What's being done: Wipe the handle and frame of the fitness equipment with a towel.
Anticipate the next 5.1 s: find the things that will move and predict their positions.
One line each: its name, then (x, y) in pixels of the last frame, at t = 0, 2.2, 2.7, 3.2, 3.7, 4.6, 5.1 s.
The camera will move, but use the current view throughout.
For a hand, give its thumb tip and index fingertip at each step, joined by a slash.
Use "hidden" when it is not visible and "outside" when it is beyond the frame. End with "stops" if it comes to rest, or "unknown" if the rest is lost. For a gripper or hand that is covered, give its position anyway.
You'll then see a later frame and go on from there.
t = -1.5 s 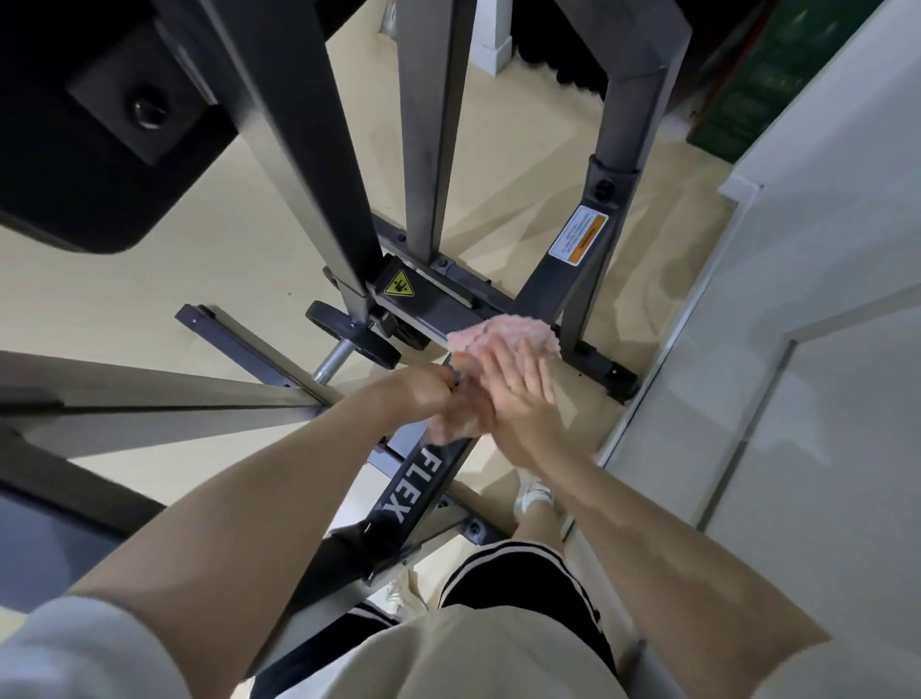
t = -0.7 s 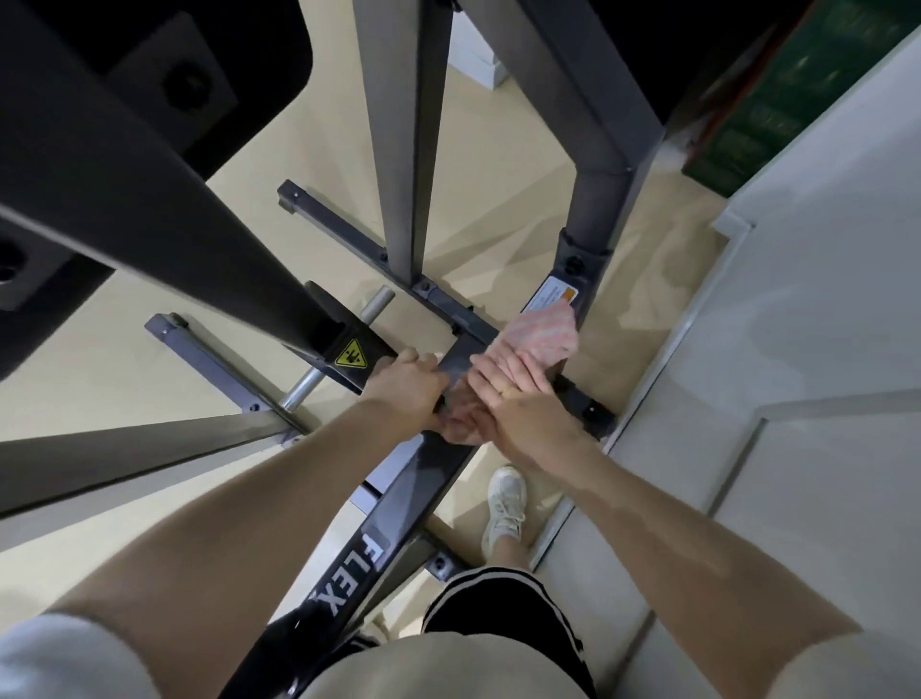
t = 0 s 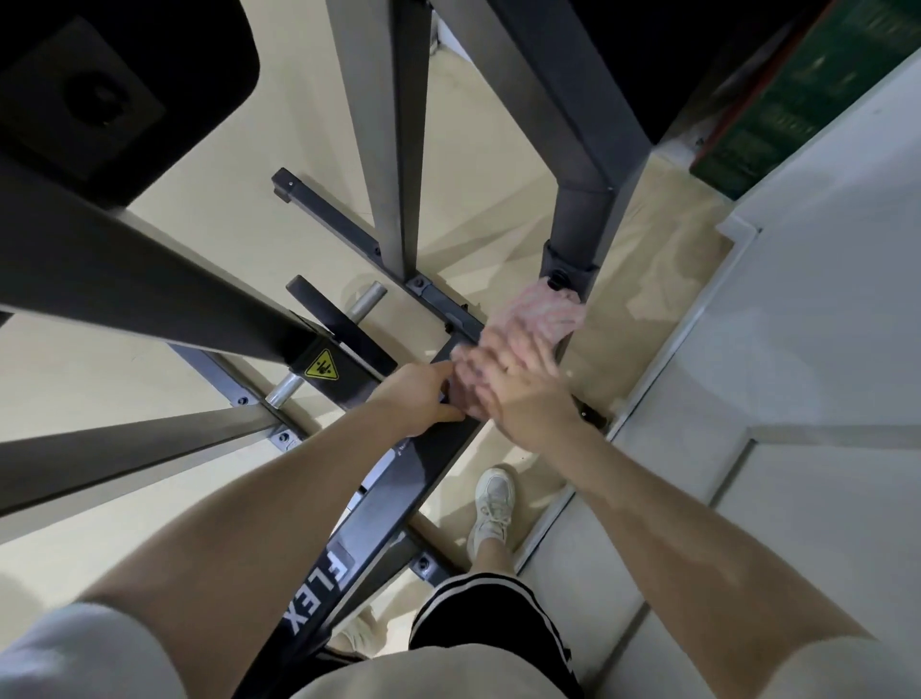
pink and white striped towel: (524, 324) (344, 396) (337, 368) (353, 388) (343, 369) (464, 387) (514, 341)
left hand: (465, 412)/(458, 382) (290, 425)/(313, 362) (253, 401)/(263, 379) (287, 419)/(321, 382) (290, 421)/(319, 356) (390, 419)/(408, 390) (451, 435)/(461, 372)
right hand: (476, 382)/(469, 347) (355, 453)/(347, 408) (332, 455)/(330, 393) (361, 458)/(373, 415) (352, 417)/(347, 350) (446, 411)/(463, 373) (500, 346)/(527, 291)

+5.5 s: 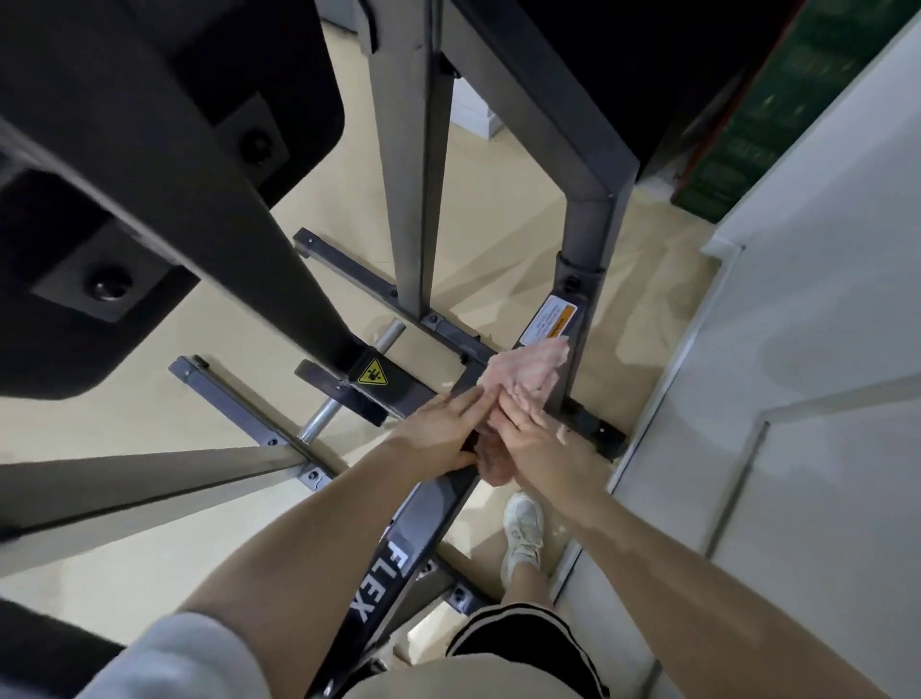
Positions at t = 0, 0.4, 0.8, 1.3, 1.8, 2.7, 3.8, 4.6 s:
pink and white striped towel: (518, 383) (478, 389) (404, 273) (134, 86) outside hidden outside outside
left hand: (478, 451)/(493, 379) (486, 397)/(479, 332) (382, 278)/(404, 250) unknown
right hand: (496, 416)/(490, 383) (475, 368)/(481, 303) (408, 262)/(389, 231) (198, 132)/(36, 103) outside outside outside outside

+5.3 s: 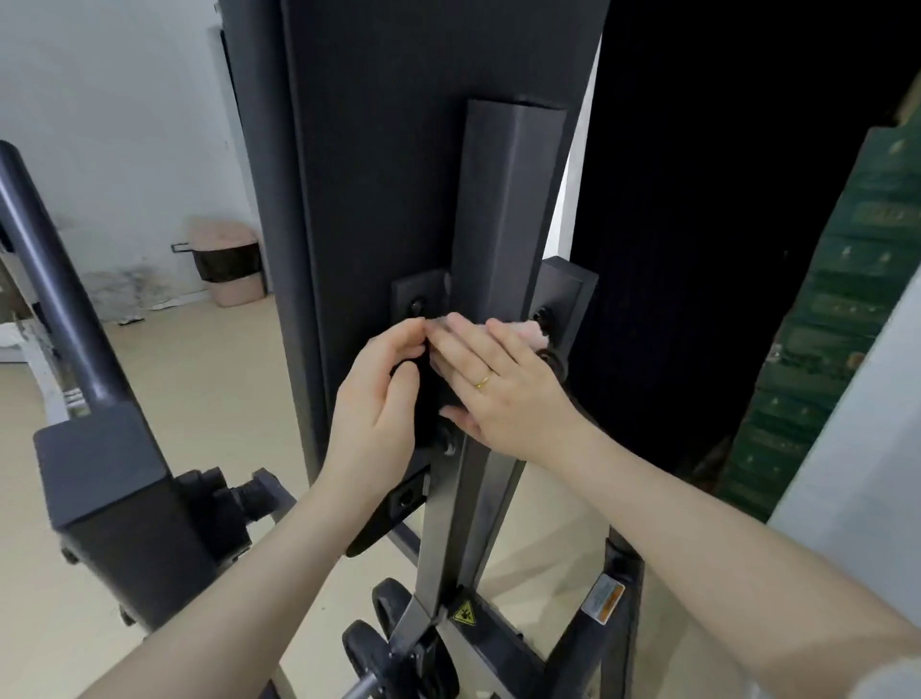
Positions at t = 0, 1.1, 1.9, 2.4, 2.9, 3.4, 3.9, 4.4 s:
pink and white striped towel: (521, 334) (489, 118) (586, 154) (546, 202) (513, 307) (502, 367) (494, 370) (490, 445)
left hand: (408, 366)/(433, 319) (468, 279)/(484, 166) (486, 335)/(481, 235) (490, 353)/(481, 258) (479, 391)/(480, 310) (495, 393)/(469, 318) (487, 421)/(465, 334) (477, 439)/(478, 375)
right hand: (451, 385)/(439, 346) (487, 129)/(473, 91) (560, 180)/(548, 174) (539, 179)/(554, 129) (498, 313)/(536, 231) (483, 371)/(500, 333) (469, 377)/(503, 326) (487, 430)/(474, 387)

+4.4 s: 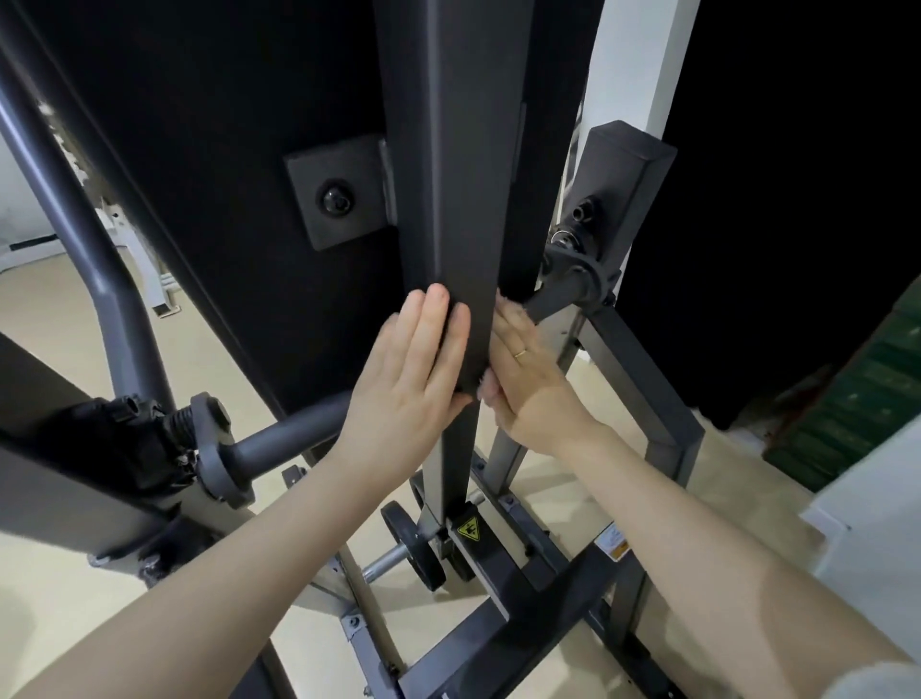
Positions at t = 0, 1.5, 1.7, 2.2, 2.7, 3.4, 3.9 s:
pink and white striped towel: (486, 380) (384, 402) (345, 393) (340, 409) (422, 424) (505, 461) (460, 452)
left hand: (462, 377)/(454, 299) (318, 462)/(350, 398) (248, 475)/(262, 424) (258, 508)/(242, 441) (253, 513)/(291, 465) (388, 494)/(412, 423) (406, 481)/(425, 404)
right hand: (483, 363)/(475, 308) (404, 443)/(397, 380) (368, 430)/(346, 367) (354, 438)/(333, 390) (466, 451)/(433, 404) (523, 448)/(508, 417) (457, 452)/(477, 392)

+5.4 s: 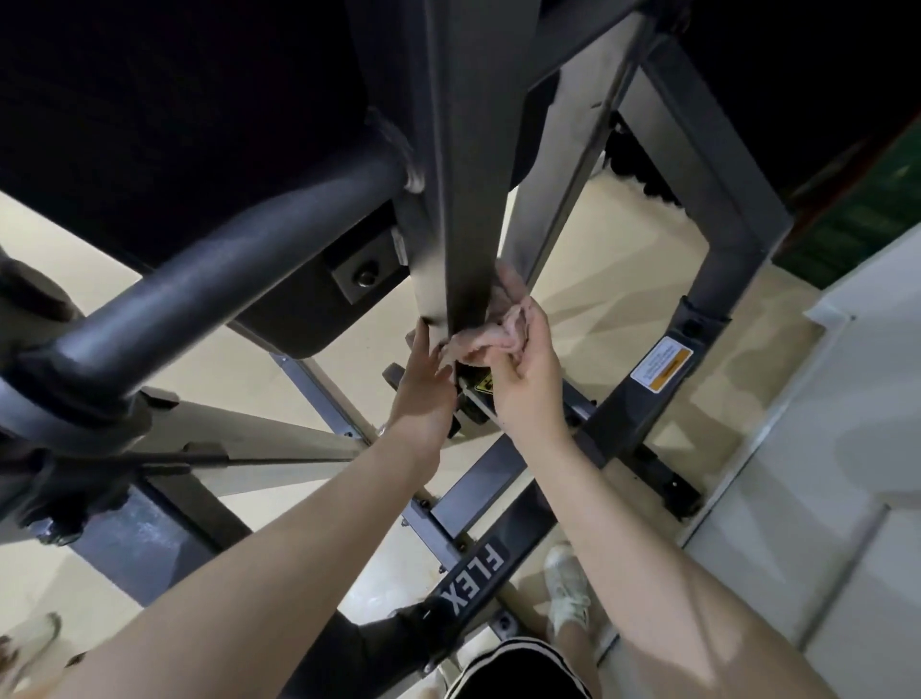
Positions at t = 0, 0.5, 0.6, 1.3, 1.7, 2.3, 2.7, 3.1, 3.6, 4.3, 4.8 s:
pink and white striped towel: (491, 329) (511, 385) (515, 384) (480, 91) hidden hidden (576, 415) (540, 486) (595, 430) (576, 421) (654, 416)
left hand: (455, 371)/(442, 315) (460, 396)/(455, 338) (462, 396)/(453, 334) (394, 292)/(445, 179) unknown
right hand: (497, 341)/(489, 290) (517, 428)/(507, 372) (499, 425)/(491, 375) (453, 131)/(381, 67) unknown

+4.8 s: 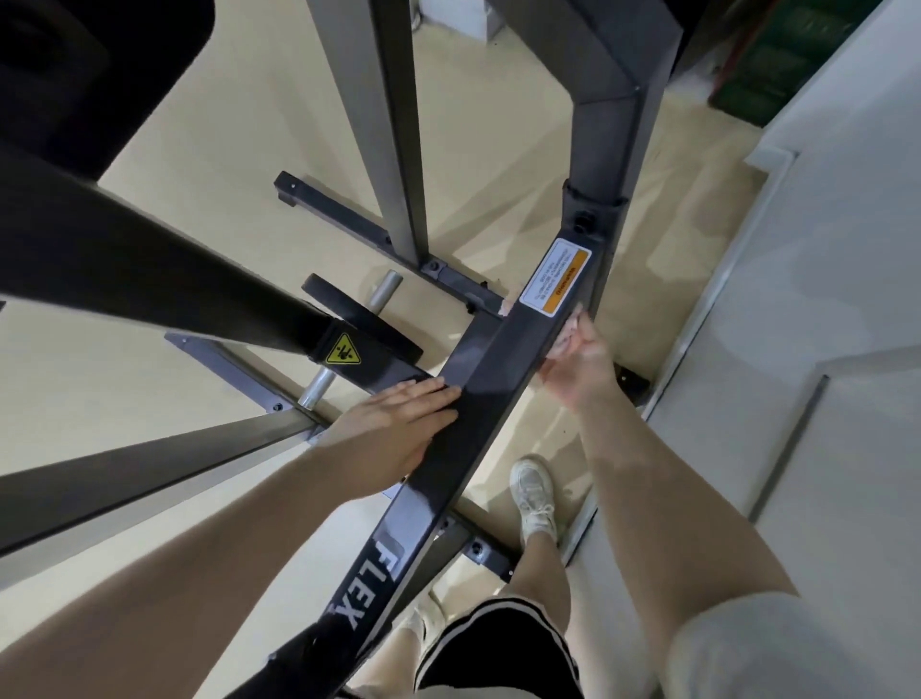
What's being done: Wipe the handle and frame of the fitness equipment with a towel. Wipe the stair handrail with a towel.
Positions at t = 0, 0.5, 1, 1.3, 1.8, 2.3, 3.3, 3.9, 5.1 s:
pink and white striped towel: (563, 339) (409, 591) (350, 561) (361, 601) outside outside (498, 548) (469, 629) outside
left hand: (422, 439)/(447, 421) (350, 512)/(396, 476) (226, 579)/(297, 546) (220, 610)/(298, 568) outside outside (445, 553)/(464, 547) (440, 625)/(463, 619) outside
right hand: (572, 306)/(540, 306) (428, 552)/(410, 588) (342, 607)/(333, 554) (396, 602)/(362, 607) outside outside (486, 565)/(496, 544) (470, 624)/(474, 618) outside

